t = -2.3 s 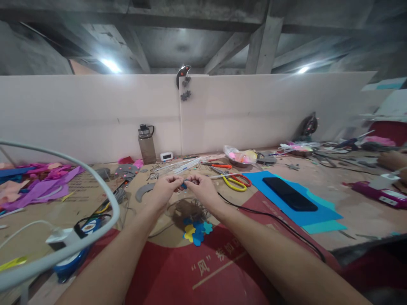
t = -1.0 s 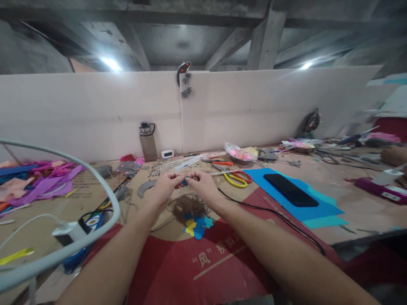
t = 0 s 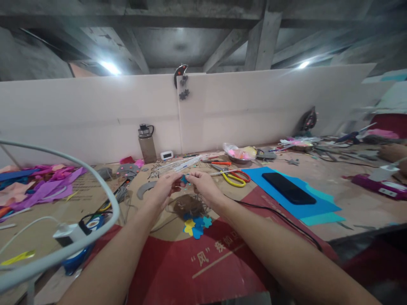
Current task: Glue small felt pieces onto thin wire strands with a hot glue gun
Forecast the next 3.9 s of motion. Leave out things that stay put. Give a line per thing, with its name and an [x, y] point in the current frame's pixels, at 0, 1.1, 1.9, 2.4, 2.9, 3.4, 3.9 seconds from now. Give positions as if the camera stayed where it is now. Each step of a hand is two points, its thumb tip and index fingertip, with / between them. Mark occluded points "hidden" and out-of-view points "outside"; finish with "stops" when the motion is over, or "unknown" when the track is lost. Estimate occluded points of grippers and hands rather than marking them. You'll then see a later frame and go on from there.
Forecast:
blue hot glue gun: hidden hidden hidden hidden [201, 178] [197, 156] [190, 162]
small blue felt piece: [184, 179] [183, 180] [167, 171] [146, 164] [164, 165] stops
left hand: [183, 173]/[186, 177] [185, 174]/[182, 179] [167, 167]/[164, 170] [144, 164]/[143, 164] [160, 164]/[160, 165] stops
right hand: [186, 176]/[190, 180] [185, 179]/[186, 178] [183, 178]/[182, 181] [185, 186]/[186, 197] [204, 183]/[203, 181] [195, 170]/[194, 159] [190, 176]/[187, 170]

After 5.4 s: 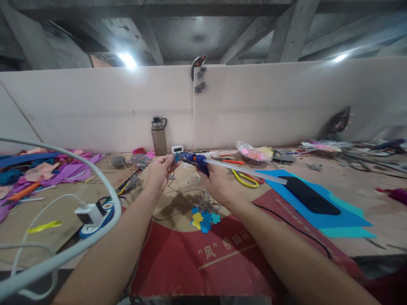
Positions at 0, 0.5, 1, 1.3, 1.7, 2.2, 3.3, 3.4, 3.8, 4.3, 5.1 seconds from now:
blue hot glue gun: [197, 160] [198, 160] [200, 160] [208, 156] [206, 171] hidden hidden hidden hidden [208, 152] [208, 152]
small blue felt piece: [177, 158] [177, 158] [177, 157] [175, 157] [178, 158] [189, 164] [193, 164] [193, 164] [180, 159] [147, 155] [130, 151]
thin brown wire strand: [202, 201] [202, 201] [202, 200] [202, 201] [202, 200] [201, 200] [203, 199] [203, 199] [203, 199] [204, 193] [195, 191]
left hand: [174, 156]/[174, 158] [174, 156]/[173, 158] [174, 156]/[173, 158] [172, 155]/[172, 157] [177, 157]/[176, 156] [189, 162]/[189, 161] [195, 164]/[193, 164] [195, 164]/[193, 164] [179, 158]/[177, 159] [147, 155]/[144, 157] [133, 154]/[130, 152]
right hand: [200, 169]/[197, 162] [201, 169]/[197, 162] [201, 170]/[198, 163] [203, 167]/[204, 159] [208, 177]/[213, 176] [189, 169]/[198, 163] [197, 164]/[197, 167] [197, 164]/[197, 167] [195, 167]/[194, 171] [203, 162]/[199, 167] [211, 206]/[200, 212]

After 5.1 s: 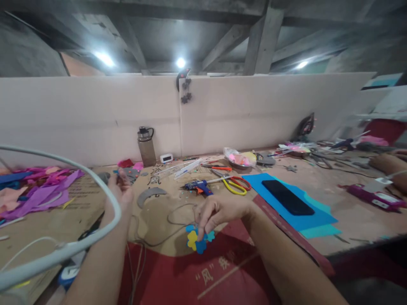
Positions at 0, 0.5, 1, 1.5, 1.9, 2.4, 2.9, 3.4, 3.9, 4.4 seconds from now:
blue hot glue gun: [200, 186] [200, 186] [200, 186] [200, 186] [203, 187] [207, 171] [192, 181] stops
small blue felt piece: [117, 173] [153, 172] [179, 181] [169, 176] [167, 175] [165, 176] [166, 177] stops
thin brown wire strand: [190, 213] [198, 214] [192, 216] [197, 215] [199, 213] [194, 215] stops
left hand: [120, 175]/[117, 175] [154, 172]/[151, 175] [177, 182]/[176, 180] [169, 176]/[167, 178] [166, 175]/[163, 175] [164, 176]/[162, 176] [165, 176]/[164, 178] stops
right hand: [209, 236]/[197, 241] [199, 181]/[197, 184] [178, 193]/[179, 181] [197, 179]/[193, 185] [203, 194]/[203, 194] [203, 183]/[200, 177] [192, 190]/[191, 188] [191, 190]/[187, 185] stops

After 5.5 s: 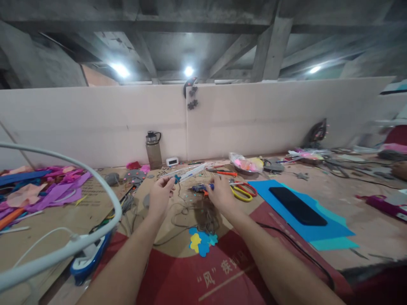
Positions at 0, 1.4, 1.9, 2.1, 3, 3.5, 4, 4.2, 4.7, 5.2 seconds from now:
small blue felt piece: [177, 179] [179, 181] [181, 181] [185, 181] [180, 184] [185, 181] [187, 181] [187, 181] [186, 183] [182, 183]
left hand: [176, 178]/[174, 179] [178, 179]/[177, 180] [182, 180]/[181, 180] [185, 181]/[185, 180] [184, 184]/[181, 186] [171, 181]/[172, 182] [172, 176]/[173, 186] [179, 182]/[178, 181] [186, 185]/[186, 184] [187, 185]/[184, 186]

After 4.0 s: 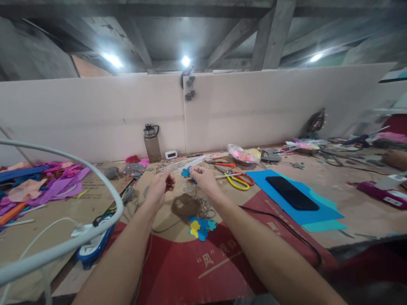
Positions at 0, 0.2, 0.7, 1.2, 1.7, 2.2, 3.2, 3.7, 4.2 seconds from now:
small blue felt piece: [186, 173] [186, 173] [185, 174] [181, 175] [177, 173] [178, 173] [179, 172] [173, 169] [176, 170]
left hand: [171, 168]/[173, 178] [178, 174]/[177, 173] [185, 176]/[185, 176] [186, 176]/[183, 177] [182, 174]/[179, 173] [181, 173]/[177, 170] [184, 174]/[179, 170] [177, 170]/[173, 169] [179, 171]/[176, 170]
right hand: [191, 172]/[192, 175] [191, 172]/[191, 175] [189, 173]/[189, 175] [186, 174]/[185, 176] [184, 174]/[184, 174] [184, 175]/[186, 177] [184, 175]/[187, 178] [186, 172]/[186, 167] [185, 173]/[185, 172]

